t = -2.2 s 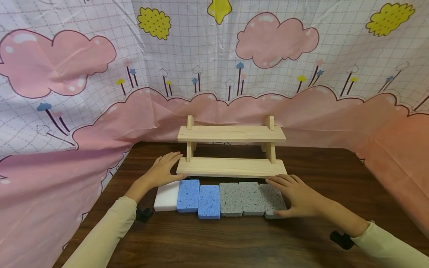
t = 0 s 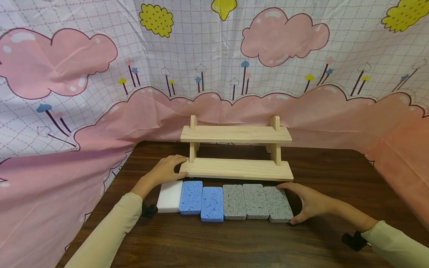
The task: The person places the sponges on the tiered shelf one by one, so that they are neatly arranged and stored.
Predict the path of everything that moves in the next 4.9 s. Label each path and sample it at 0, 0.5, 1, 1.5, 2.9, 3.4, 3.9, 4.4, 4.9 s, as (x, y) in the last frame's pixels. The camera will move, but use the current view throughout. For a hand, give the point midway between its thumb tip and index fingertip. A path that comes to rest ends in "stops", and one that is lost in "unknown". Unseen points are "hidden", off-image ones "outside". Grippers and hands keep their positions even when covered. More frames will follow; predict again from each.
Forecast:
gray speckled sponge: (279, 203) (279, 203) (286, 201) (285, 190) (238, 137) (227, 121) (216, 114) (210, 121) (207, 126)
right hand: (284, 202) (285, 201) (291, 198) (291, 187) (247, 137) (236, 122) (225, 117) (219, 122) (216, 126)

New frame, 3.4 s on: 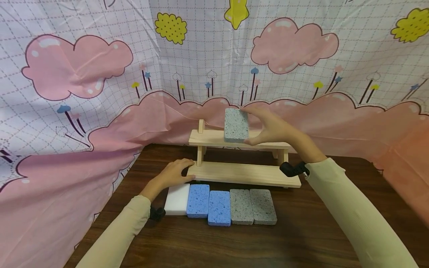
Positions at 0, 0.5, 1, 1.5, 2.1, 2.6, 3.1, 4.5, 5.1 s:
gray speckled sponge: (237, 125) (226, 119) (219, 126) (216, 130) (215, 134) stops
right hand: (245, 127) (235, 121) (228, 127) (224, 130) (222, 134) (222, 134) (221, 135) (223, 135) (230, 145)

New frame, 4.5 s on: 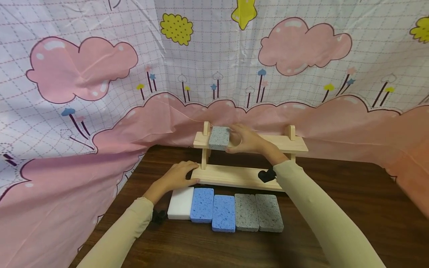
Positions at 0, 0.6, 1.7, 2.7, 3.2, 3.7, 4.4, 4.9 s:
right hand: (228, 137) (236, 148) (264, 196) (277, 209) stops

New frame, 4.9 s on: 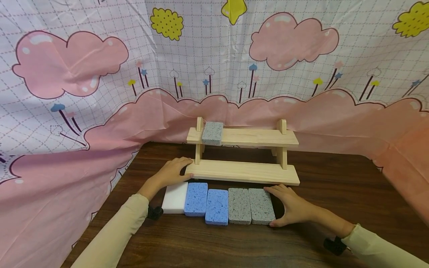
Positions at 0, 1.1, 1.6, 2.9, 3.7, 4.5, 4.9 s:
gray speckled sponge: (261, 205) (265, 203) (264, 198) (261, 176) (254, 160) (250, 145) (247, 139)
right hand: (268, 204) (271, 200) (271, 195) (269, 175) (263, 160) (258, 146) (256, 139)

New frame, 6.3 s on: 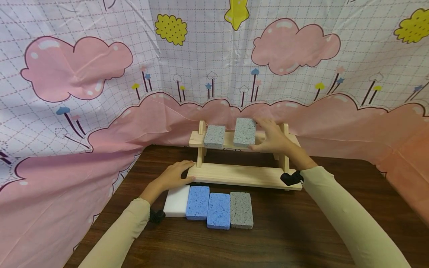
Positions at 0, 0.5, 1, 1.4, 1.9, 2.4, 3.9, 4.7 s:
right hand: (252, 133) (250, 134) (248, 135) (247, 136) (247, 136) (247, 136) (247, 138) (248, 150)

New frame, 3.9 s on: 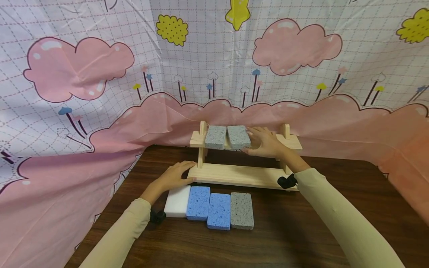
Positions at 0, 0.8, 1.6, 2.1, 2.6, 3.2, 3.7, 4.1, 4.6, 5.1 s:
right hand: (248, 139) (249, 150) (249, 176) (250, 191) (249, 201) (249, 206) stops

